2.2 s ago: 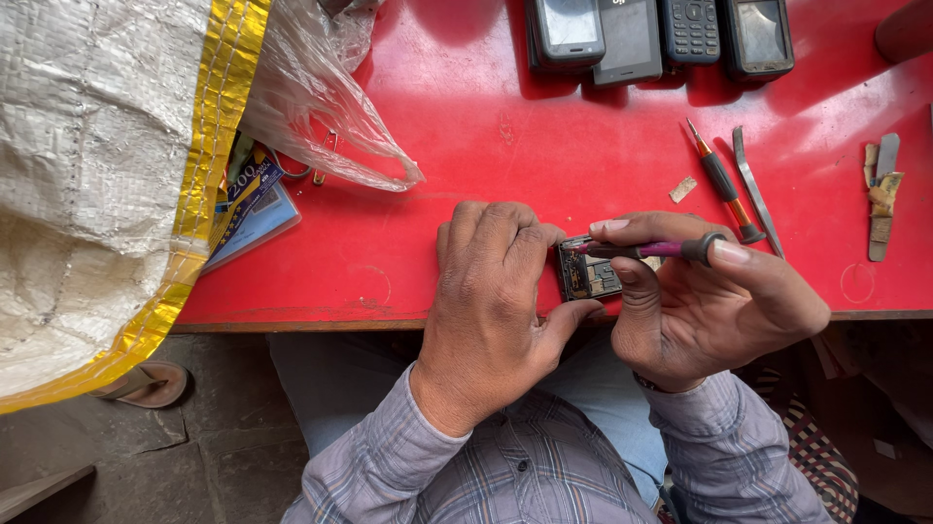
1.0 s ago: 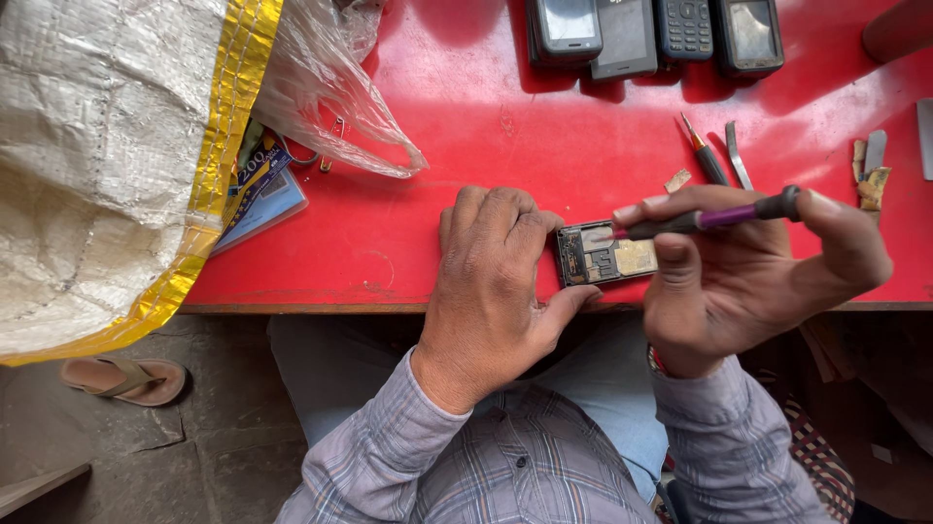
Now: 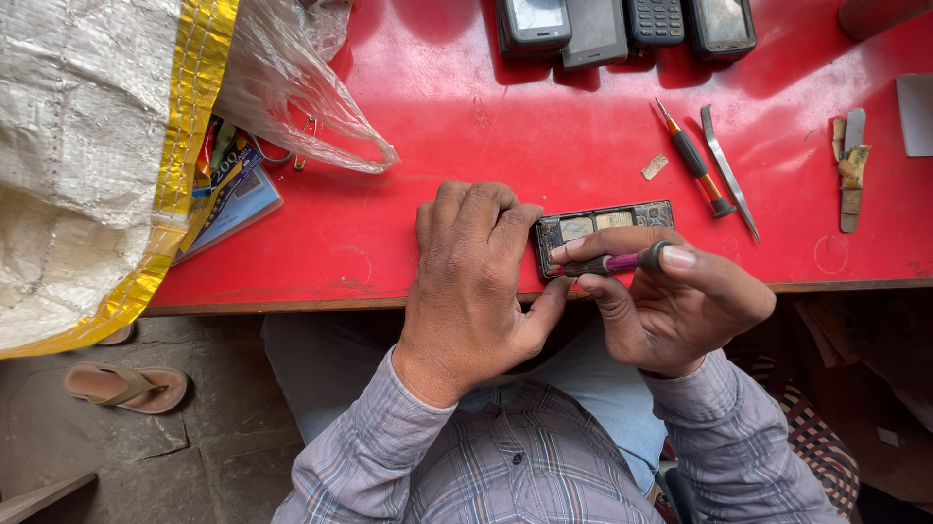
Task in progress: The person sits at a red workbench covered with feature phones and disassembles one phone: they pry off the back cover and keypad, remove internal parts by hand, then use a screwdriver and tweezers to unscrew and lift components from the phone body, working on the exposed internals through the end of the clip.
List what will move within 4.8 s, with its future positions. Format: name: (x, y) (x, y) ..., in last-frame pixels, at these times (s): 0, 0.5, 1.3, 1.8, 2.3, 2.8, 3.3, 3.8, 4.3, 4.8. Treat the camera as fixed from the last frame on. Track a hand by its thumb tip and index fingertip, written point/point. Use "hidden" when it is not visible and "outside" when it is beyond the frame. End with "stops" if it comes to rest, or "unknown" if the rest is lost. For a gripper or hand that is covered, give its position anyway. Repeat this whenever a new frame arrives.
black feature phone with exposed internals: (604, 233) (600, 227) (648, 218) (648, 279) (718, 365) (717, 372) (708, 376) (616, 294) (607, 273) (619, 238)
purple and black screwdriver: (609, 263) (600, 260) (817, 206) (786, 243) (906, 342) (905, 349) (888, 337) outside (795, 275) (754, 269)
left hand: (562, 284)/(535, 212) (557, 282)/(532, 213) (621, 277)/(589, 208) (619, 335)/(602, 261) (657, 447)/(632, 353) (650, 460)/(624, 355) (654, 461)/(626, 363) (568, 368)/(523, 274) (564, 327)/(568, 274) (611, 294)/(622, 212)
right hand: (587, 274)/(665, 247) (595, 270)/(660, 231) (781, 223)/(881, 202) (754, 254)/(833, 229) (838, 338)/(919, 312) (846, 354)/(901, 324) (860, 363)/(902, 327) (887, 317)/(896, 279) (654, 256)/(663, 203) (626, 258)/(655, 189)

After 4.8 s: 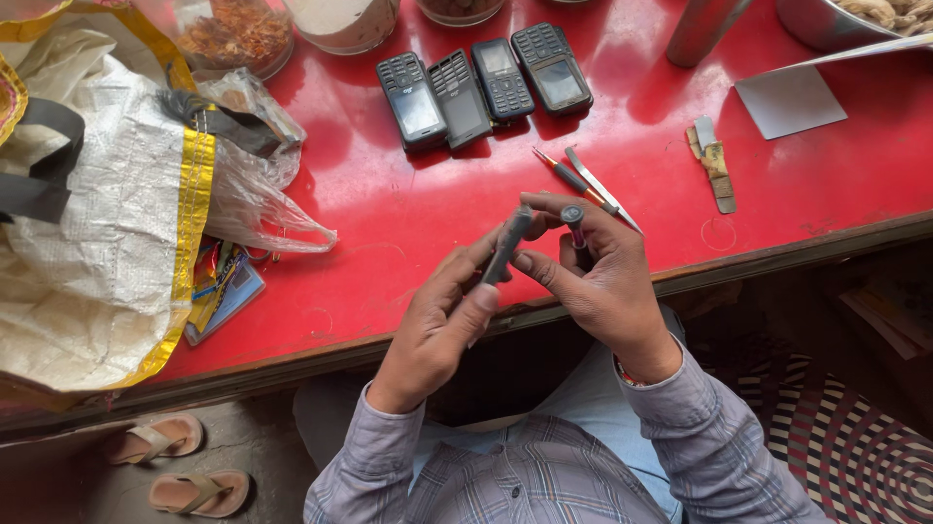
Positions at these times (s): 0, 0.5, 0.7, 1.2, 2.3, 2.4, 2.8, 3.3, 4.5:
black feature phone with exposed internals: (506, 247) (508, 262) (505, 267) (472, 254) (449, 255) (446, 256) (445, 255) (457, 255) (455, 253)
purple and black screwdriver: (579, 243) (576, 251) (576, 256) (600, 240) (550, 209) (546, 200) (566, 184) stops
flat metal pry tool wrapped in tape: (714, 163) (714, 163) (714, 163) (714, 163) (714, 163) (714, 163) (703, 155) (679, 175) (534, 272)
left hand: (495, 288)/(507, 228) (502, 274)/(504, 250) (496, 280)/(502, 252) (469, 264)/(462, 249) (460, 268)/(440, 237) (458, 269)/(435, 236) (457, 269)/(438, 240) (466, 270)/(448, 235) (469, 271)/(439, 234)
right hand: (521, 262)/(528, 205) (535, 253)/(521, 233) (533, 255)/(518, 233) (613, 238)/(574, 223) (549, 229)/(552, 197) (537, 220)/(546, 195) (706, 162)/(733, 162) (672, 195)/(673, 168) (531, 274)/(526, 256)

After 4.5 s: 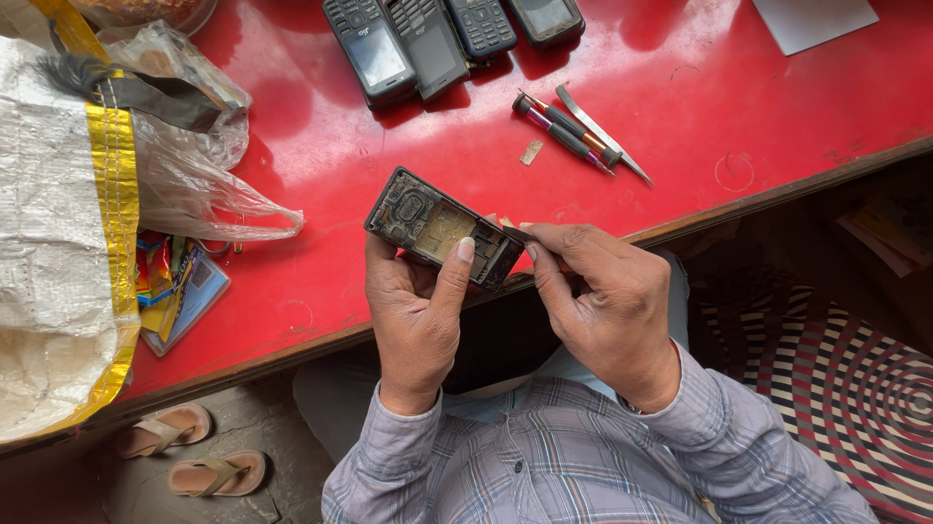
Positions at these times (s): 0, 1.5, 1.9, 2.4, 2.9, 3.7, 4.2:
black feature phone with exposed internals: (445, 229) (445, 223) (444, 221) (441, 219) (427, 215) (422, 218) (421, 223)
flat metal pry tool wrapped in tape: (536, 245) (532, 242) (532, 248) (535, 257) (574, 243) (496, 223) (499, 231)
left hand: (462, 248)/(423, 208) (451, 236)/(435, 205) (445, 232)/(431, 198) (431, 219)/(432, 189) (424, 224)/(412, 194) (441, 235)/(401, 194) (444, 242)/(405, 202)
right hand: (533, 246)/(526, 226) (528, 241)/(523, 252) (523, 246)/(514, 252) (518, 237)/(517, 250) (560, 238)/(555, 222) (488, 225)/(482, 200) (490, 222)/(485, 211)

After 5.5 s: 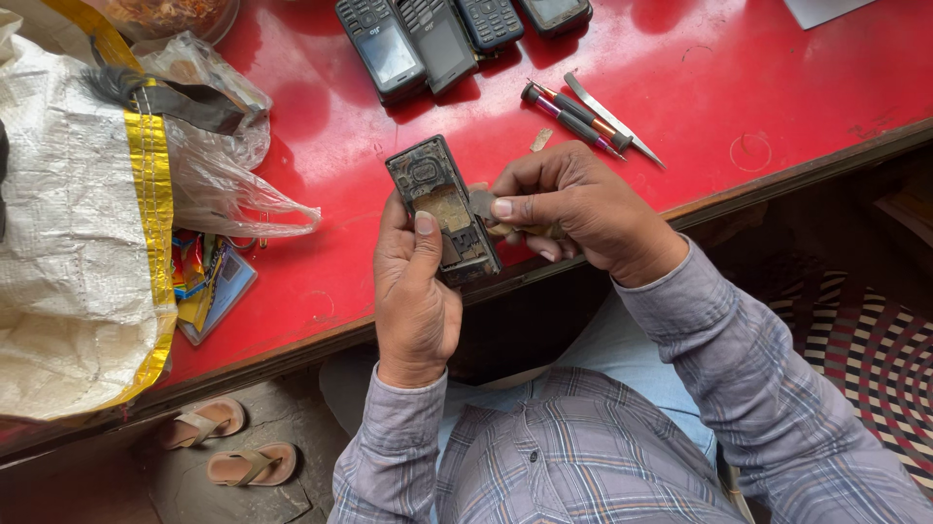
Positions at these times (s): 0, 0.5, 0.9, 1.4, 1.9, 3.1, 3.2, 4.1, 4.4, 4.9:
black feature phone with exposed internals: (443, 208) (435, 212) (434, 212) (430, 214) (436, 216) (427, 228) (418, 226) (431, 225) stops
flat metal pry tool wrapped in tape: (518, 220) (527, 215) (495, 211) (472, 201) (504, 212) (500, 216) (509, 217) (495, 205) (486, 202) (501, 209)
left hand: (427, 212)/(434, 173) (424, 220)/(414, 188) (430, 227)/(409, 197) (436, 233)/(406, 196) (420, 221)/(419, 175) (365, 216)/(457, 217) (358, 211)/(453, 223) (383, 231)/(417, 191) (398, 245)/(412, 192) (374, 225)/(448, 201)
right hand: (497, 202)/(495, 216) (508, 200)/(499, 191) (479, 198)/(473, 181) (470, 202)/(469, 189) (482, 192)/(482, 205) (485, 219)/(473, 222) (490, 212)/(471, 204) (467, 186)/(468, 179) (469, 195)/(473, 188) (483, 183)/(471, 180)

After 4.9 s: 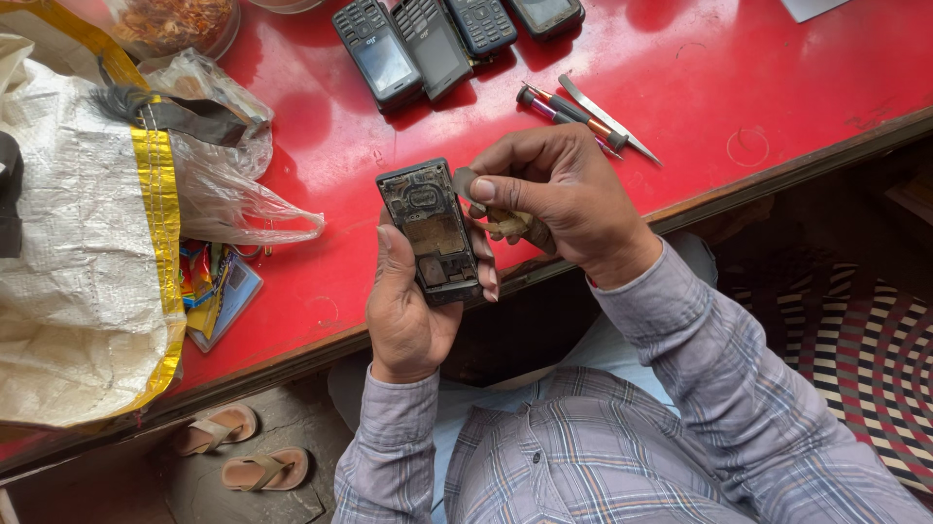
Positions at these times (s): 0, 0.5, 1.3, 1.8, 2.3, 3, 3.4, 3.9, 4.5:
flat metal pry tool wrapped in tape: (499, 211) (508, 208) (550, 153) (500, 185) (500, 189) (498, 207) (488, 188) (508, 204) (526, 182)
left hand: (375, 229)/(447, 205) (386, 249)/(446, 208) (380, 223)/(444, 195) (388, 228)/(447, 196) (389, 234)/(451, 198) (407, 250)/(439, 194) (420, 249)/(430, 193) (402, 240)/(445, 194) (396, 218)/(457, 193)
right hand: (480, 186)/(468, 183) (488, 206)/(492, 199) (529, 151)/(525, 144) (491, 176)/(487, 167) (487, 177)/(484, 171) (483, 179)/(482, 177) (476, 180)/(480, 182) (486, 172)/(487, 176) (508, 168)/(500, 165)

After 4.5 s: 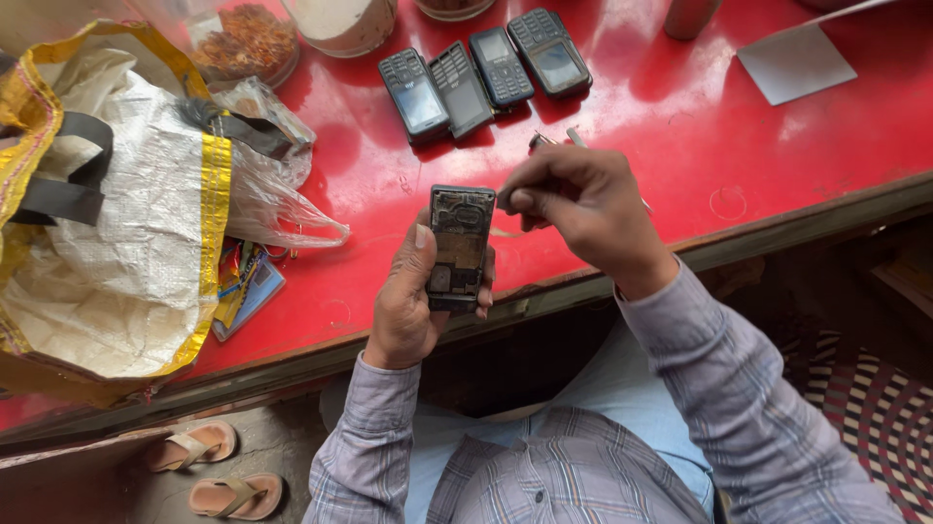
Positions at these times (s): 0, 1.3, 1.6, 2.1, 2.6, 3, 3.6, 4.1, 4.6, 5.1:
black feature phone with exposed internals: (458, 249) (463, 243) (465, 245) (476, 259) (475, 261) (472, 263) (474, 265) (471, 264) (468, 256) (478, 262)
flat metal pry tool wrapped in tape: (532, 207) (480, 190) (478, 190) (524, 190) (521, 186) (547, 205) (529, 212) (518, 214) (521, 204) (523, 195)
left hand: (415, 227)/(470, 213) (432, 229)/(474, 198) (433, 233)/(470, 198) (443, 241)/(489, 213) (444, 242)/(490, 233) (442, 250)/(485, 234) (444, 256)/(481, 233) (444, 254)/(481, 232) (438, 246)/(476, 226) (447, 248)/(488, 236)
right hand: (517, 194)/(511, 191) (496, 199)/(487, 174) (506, 203)/(490, 179) (522, 195)/(509, 193) (523, 193)/(510, 193) (534, 212)/(523, 198) (533, 216)/(517, 200) (524, 218)/(511, 206) (519, 215)/(498, 186) (534, 197)/(517, 195)

